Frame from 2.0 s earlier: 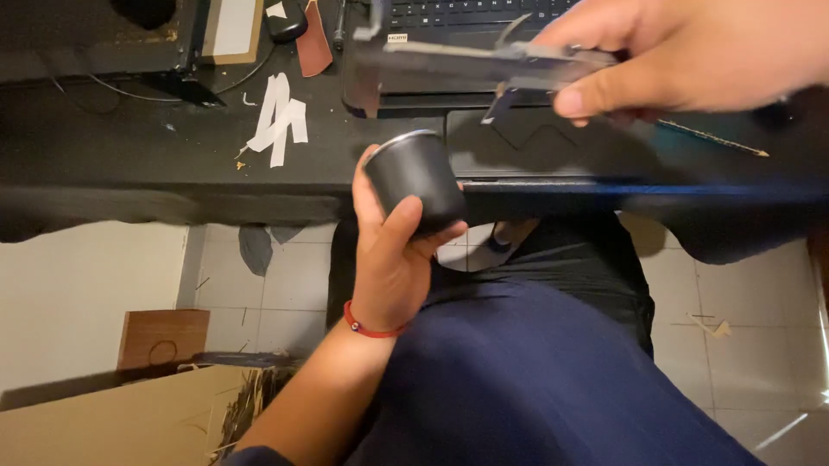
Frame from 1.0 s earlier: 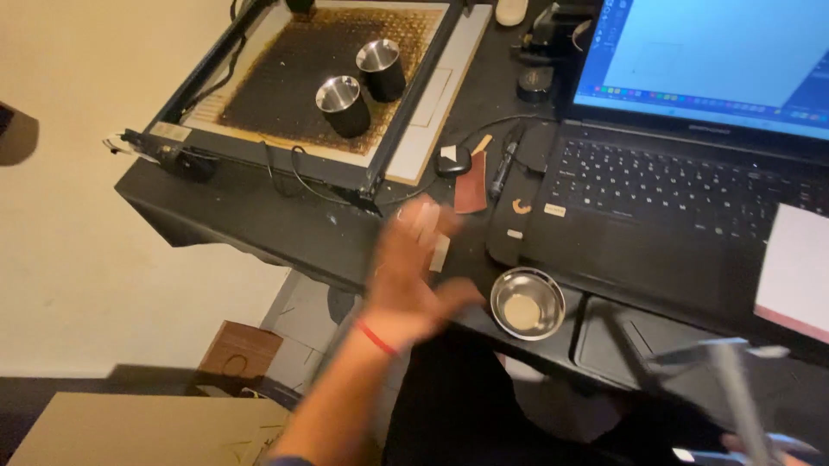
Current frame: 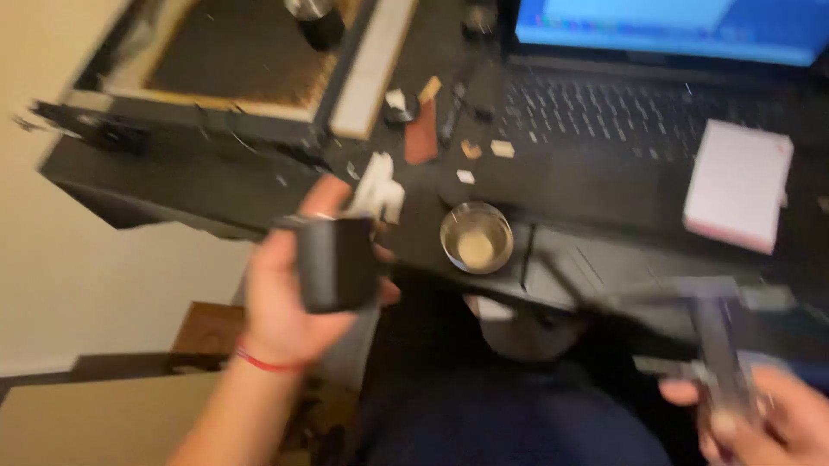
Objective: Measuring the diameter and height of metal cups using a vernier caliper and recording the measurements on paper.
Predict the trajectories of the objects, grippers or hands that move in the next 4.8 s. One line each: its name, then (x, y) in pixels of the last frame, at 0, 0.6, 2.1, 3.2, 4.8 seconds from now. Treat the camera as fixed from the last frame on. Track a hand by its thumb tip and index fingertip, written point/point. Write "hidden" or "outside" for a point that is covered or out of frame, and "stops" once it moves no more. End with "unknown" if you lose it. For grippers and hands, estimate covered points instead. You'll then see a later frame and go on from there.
black metal cup: (337, 263) (617, 447) (637, 439) (641, 423) (408, 354)
steel vernier caliper: (719, 356) (702, 419) (682, 409) (703, 383) hidden
left hand: (299, 228)/(342, 184) (594, 458)/(562, 313) (544, 349)/(629, 359) (562, 345)/(650, 369) (433, 388)/(356, 296)
right hand: (713, 408)/(680, 382) outside/(736, 397) outside/(688, 393) (792, 440)/(696, 390) unknown

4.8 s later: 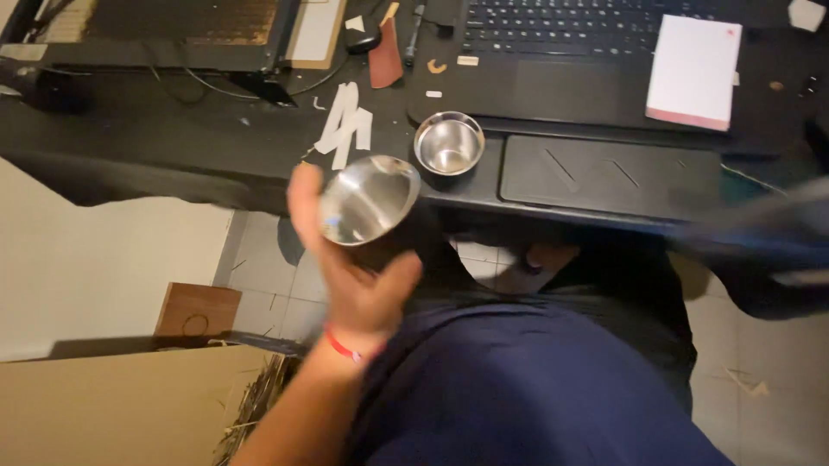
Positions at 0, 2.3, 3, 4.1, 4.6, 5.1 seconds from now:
black metal cup: (378, 214) (378, 135) stops
black metal cup: hidden (508, 308) (561, 293) (626, 211) (656, 188) (666, 188)
steel vernier caliper: hidden (715, 297) (643, 302) (696, 179) (737, 128) (737, 124)
left hand: (407, 251)/(323, 174) (478, 256)/(518, 262) (560, 312)/(540, 231) (614, 268)/(579, 166) (633, 248)/(588, 142) (644, 232)/(584, 125)

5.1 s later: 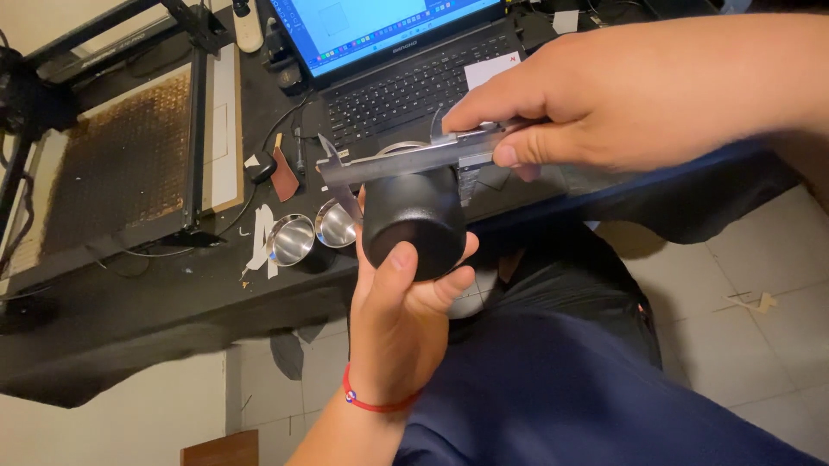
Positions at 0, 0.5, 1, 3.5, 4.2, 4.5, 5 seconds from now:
black metal cup: (412, 214) (401, 207) (407, 218) (180, 188) (245, 102) (240, 93) (240, 91)
steel vernier caliper: (449, 153) (440, 149) (443, 165) (612, 217) (538, 206) (492, 195) (475, 178)
left hand: (411, 247)/(382, 185) (323, 223)/(379, 173) (348, 215)/(420, 181) (182, 186)/(143, 170) (266, 102)/(211, 71) (258, 90)/(213, 67) (258, 91)/(210, 67)
right hand: (506, 151)/(454, 138) (490, 149)/(441, 140) (496, 167)/(456, 166) (629, 226)/(610, 220) (563, 218)/(539, 189) (510, 200)/(486, 177) (490, 185)/(470, 167)

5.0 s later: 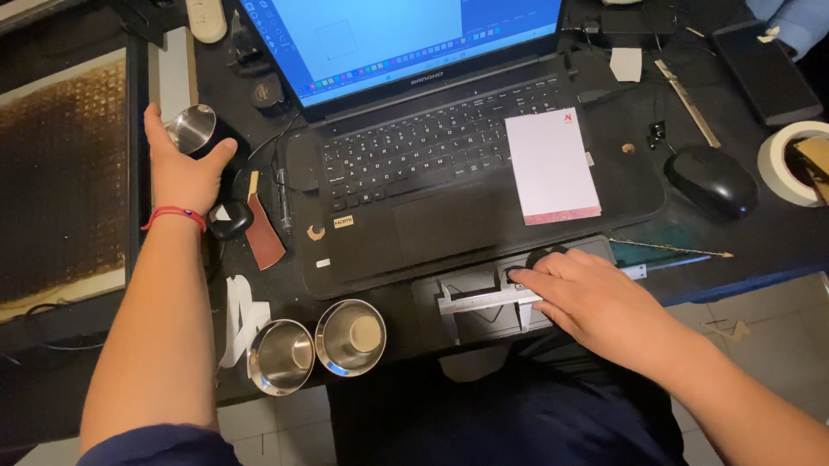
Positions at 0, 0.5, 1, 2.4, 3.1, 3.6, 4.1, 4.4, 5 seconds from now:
black metal cup: (202, 140) (202, 145) (208, 138) (454, 397) (196, 143) (205, 142) (215, 142) stops
steel vernier caliper: (521, 294) (566, 316) (652, 310) (619, 293) (502, 291) (491, 298) (439, 299) stops
dark patterned pencil: (670, 247) (670, 247) (670, 247) (670, 247) (670, 247) (670, 247) (667, 248) (732, 237) (698, 60)
left hand: (228, 142)/(155, 105) (191, 204)/(135, 158) (237, 139)/(147, 95) (481, 412)/(420, 347) (225, 148)/(157, 95) unknown
right hand: (540, 306)/(515, 279) (585, 346)/(560, 302) (672, 353)/(653, 297) (646, 316)/(626, 280) (523, 310)/(500, 280) (532, 300)/(504, 286) (712, 269)/(704, 248) (780, 263)/(776, 251) (629, 140)/(629, 120)

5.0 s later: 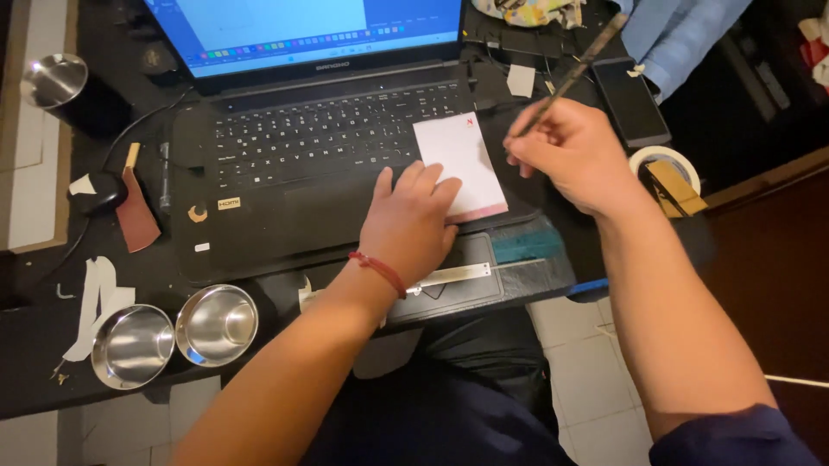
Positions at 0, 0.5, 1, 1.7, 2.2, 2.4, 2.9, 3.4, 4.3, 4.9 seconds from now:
dark patterned pencil: (567, 82) (482, 116) (470, 126) (472, 123) (473, 124) (474, 122) (473, 125) (476, 122) (483, 121) (483, 121)
white notepad with pink edge: (462, 166) (470, 203) stops
left hand: (451, 231)/(453, 187) (455, 245)/(455, 251) (464, 254)/(460, 233) (473, 253)/(454, 239) (466, 252)/(453, 242) (470, 252)/(452, 243) (470, 252)/(450, 243) (467, 248)/(468, 231) stops
right hand: (511, 147)/(511, 128) (442, 161)/(442, 158) (428, 160)/(443, 165) (430, 159)/(449, 164) (431, 163)/(449, 165) (430, 161)/(450, 164) (432, 158)/(448, 162) (430, 158)/(447, 163) (436, 163)/(449, 166) (438, 163)/(450, 166)

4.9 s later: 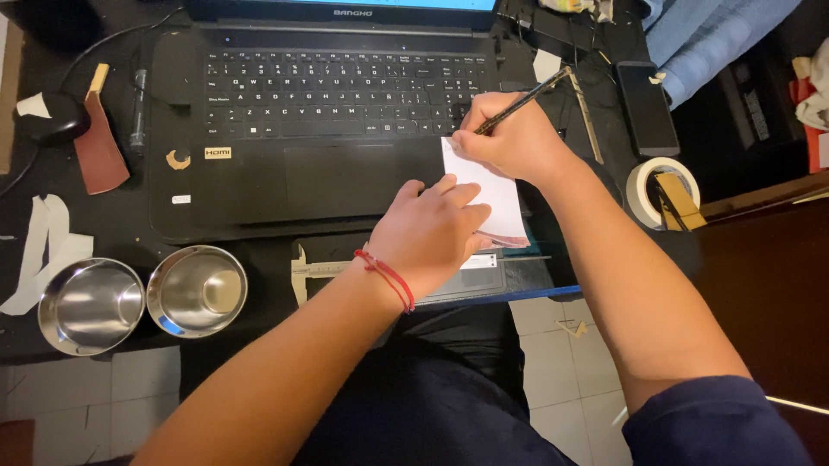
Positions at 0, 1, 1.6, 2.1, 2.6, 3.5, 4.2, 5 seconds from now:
dark patterned pencil: (516, 105) (520, 105) (523, 106) (538, 103) (535, 109) (535, 110) (542, 108) (554, 115)
left hand: (481, 236)/(480, 219) (487, 241)/(465, 232) (480, 235)/(479, 222) (480, 235)/(480, 222) (480, 236)/(479, 225) (479, 237)/(480, 222) (476, 237)/(480, 224) (470, 247)/(482, 217)
right hand: (461, 143)/(474, 149) (465, 137)/(488, 145) (465, 139)/(481, 146) (476, 140)/(492, 148) (474, 141)/(490, 149) (477, 139)/(493, 148) (482, 136)/(501, 146) (545, 156)/(544, 118)

